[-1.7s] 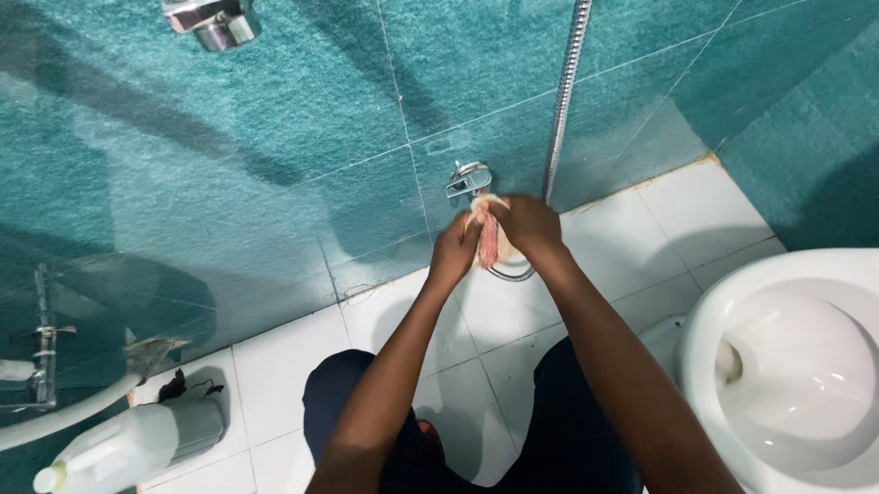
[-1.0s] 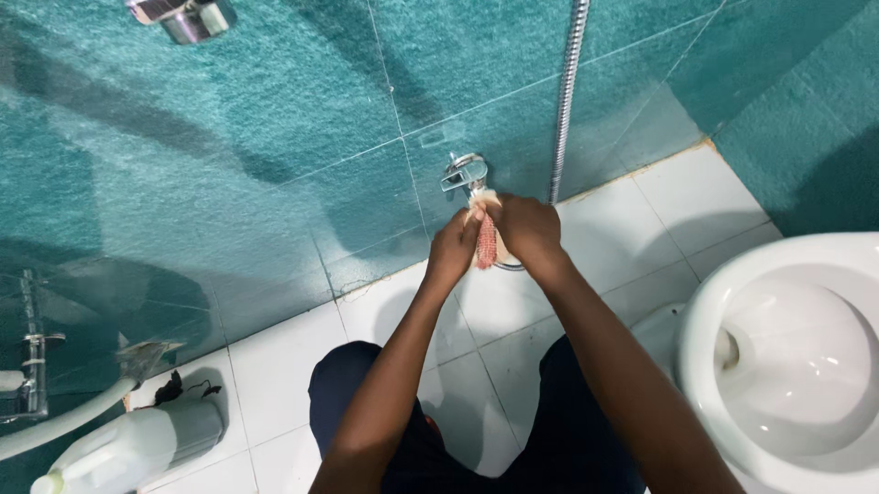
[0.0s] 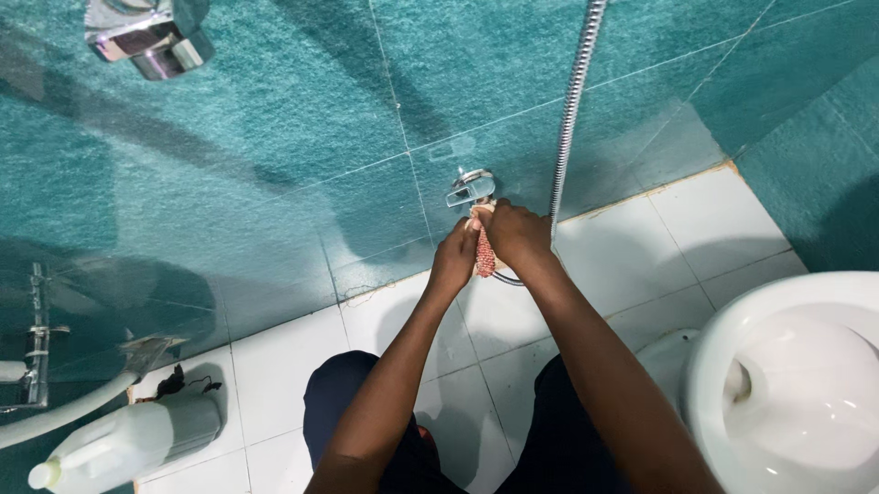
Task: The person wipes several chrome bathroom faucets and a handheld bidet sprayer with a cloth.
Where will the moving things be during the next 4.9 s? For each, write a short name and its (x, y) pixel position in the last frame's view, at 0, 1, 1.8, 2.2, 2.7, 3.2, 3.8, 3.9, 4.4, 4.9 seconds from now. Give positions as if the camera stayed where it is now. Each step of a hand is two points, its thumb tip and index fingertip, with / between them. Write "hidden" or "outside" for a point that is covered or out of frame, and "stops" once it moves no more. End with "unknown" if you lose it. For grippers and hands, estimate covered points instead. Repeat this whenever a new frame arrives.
beige fringed cloth with red stripe: (483, 239) (492, 212) (475, 151) (464, 171) (477, 162) (465, 186) (473, 220) (472, 230) (474, 260) (484, 306)
flexible chrome hose: (562, 165) (562, 165) (562, 165) (562, 165) (562, 165) (562, 165) (562, 165) (562, 165) (562, 165) (543, 361)
left hand: (476, 220)/(481, 224) (483, 212)/(473, 196) (467, 160)/(466, 137) (460, 201)/(466, 173) (470, 186)/(479, 155) (467, 183)/(456, 161) (477, 218)/(474, 210) (475, 217)/(470, 214) (476, 266)/(467, 252) (482, 323)/(470, 288)
right hand: (479, 208)/(501, 216) (508, 222)/(525, 174) (477, 156)/(474, 133) (481, 197)/(490, 167) (495, 176)/(485, 146) (476, 178)/(476, 162) (484, 208)/(488, 203) (478, 210)/(485, 214) (485, 251)/(499, 224) (497, 321)/(520, 292)

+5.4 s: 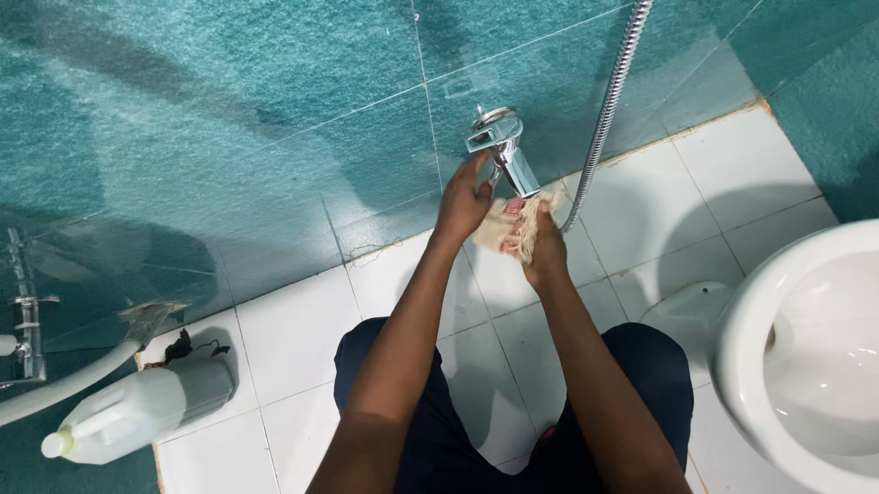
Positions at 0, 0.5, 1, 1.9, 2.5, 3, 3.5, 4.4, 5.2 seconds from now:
beige fringed cloth with red stripe: (514, 226) (507, 211) (544, 232) (573, 167) (520, 194) (649, 26) outside hidden hidden
flexible chrome hose: (585, 178) (612, 207) (664, 206) (605, 124) (570, 151) outside hidden hidden hidden
left hand: (487, 186)/(491, 161) (498, 178)/(498, 171) (494, 186)/(498, 185) (517, 231)/(513, 236) (519, 242)/(506, 252) (490, 250)/(483, 249) (573, 122)/(563, 82) unknown
right hand: (544, 208)/(522, 199) (493, 212)/(507, 221) (557, 243)/(559, 225) (579, 191)/(576, 156) (549, 185)/(538, 173) outside outside unknown

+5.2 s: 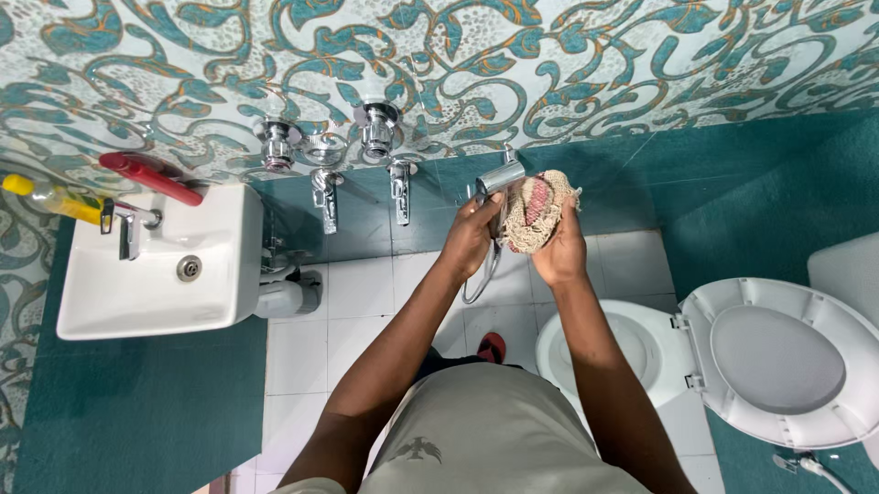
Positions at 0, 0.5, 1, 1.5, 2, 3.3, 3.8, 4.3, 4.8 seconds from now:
beige fringed cloth with red stripe: (537, 210) (521, 220) (511, 269) (523, 241) (511, 243) (521, 203) (543, 193) stops
chrome handheld bidet sprayer: (499, 189) (498, 198) (508, 202) (519, 207) (502, 192) (501, 222) (496, 219) (500, 229) (492, 240)
flexible chrome hose: (474, 295) (495, 307) (477, 303) (506, 291) (469, 291) hidden (450, 309) (451, 312) (450, 317)
left hand: (497, 197)/(507, 185) (501, 208)/(508, 196) (499, 202)/(510, 212) (521, 217)/(526, 209) (500, 195)/(500, 202) (495, 243)/(494, 236) (489, 237)/(498, 248) (486, 231)/(506, 257) (477, 233)/(502, 261)
right hand: (575, 202)/(545, 183) (495, 231)/(498, 216) (519, 248)/(503, 237) (512, 233)/(508, 213) (487, 251)/(493, 234) (518, 207)/(523, 191) (538, 185)/(518, 186) (550, 186)/(531, 184) (548, 187)/(528, 176)

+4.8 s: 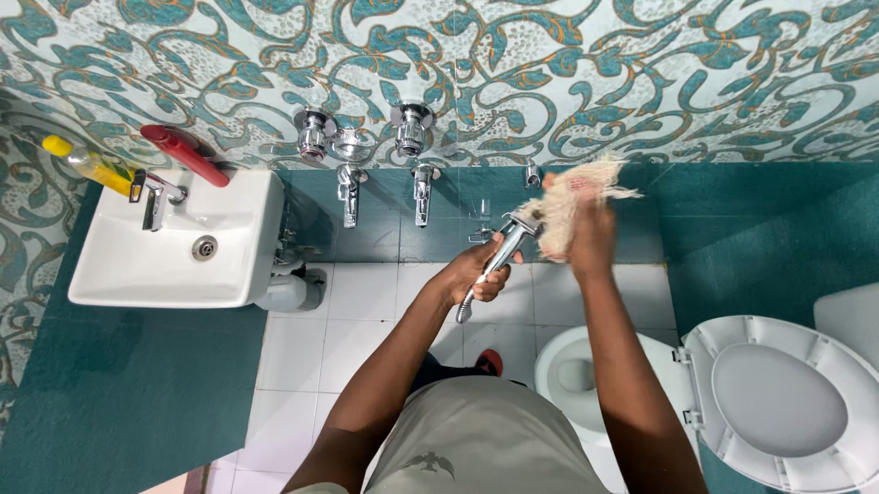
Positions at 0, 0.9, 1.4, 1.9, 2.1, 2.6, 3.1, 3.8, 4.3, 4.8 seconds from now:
beige fringed cloth with red stripe: (570, 203) (549, 233) (543, 225) (529, 233) (552, 221) (561, 223) (540, 225) (532, 243) (545, 226) (541, 222)
chrome handheld bidet sprayer: (510, 243) (538, 258) (529, 257) (517, 258) (527, 257) (529, 252) (523, 256) (524, 261) (530, 241) (524, 249)
left hand: (497, 232)/(520, 263) (527, 259)/(517, 281) (537, 263)/(525, 249) (527, 267)/(516, 253) (530, 272)/(519, 253) (529, 271)/(516, 250) (531, 272)/(519, 261) (526, 267)/(520, 275) (528, 258)/(525, 264) (529, 265)/(522, 253)
right hand: (576, 191)/(556, 180) (543, 204)/(533, 213) (546, 216)/(546, 204) (531, 223)/(540, 209) (557, 207)/(559, 202) (564, 208)/(568, 198) (545, 215)/(547, 212) (538, 214)/(536, 233) (561, 205)/(543, 213) (558, 199)/(543, 211)

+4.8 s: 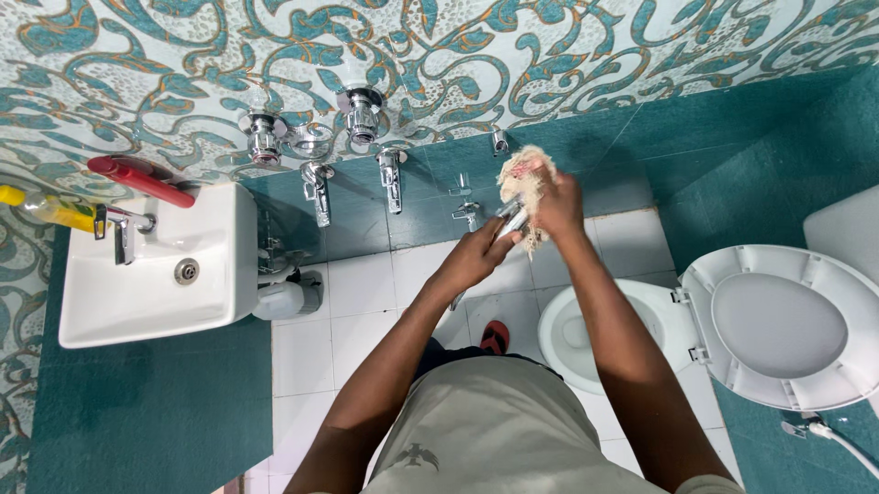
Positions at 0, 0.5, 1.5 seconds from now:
beige fringed cloth with red stripe: (525, 188) (518, 195) (565, 168)
chrome handheld bidet sprayer: (511, 220) (508, 226) (522, 115)
flexible chrome hose: (455, 303) (452, 300) (515, 182)
left hand: (518, 236)/(510, 224) (515, 234)/(509, 227) (518, 134)/(517, 115)
right hand: (538, 161)/(526, 176) (527, 175)/(523, 185) (570, 153)/(562, 160)

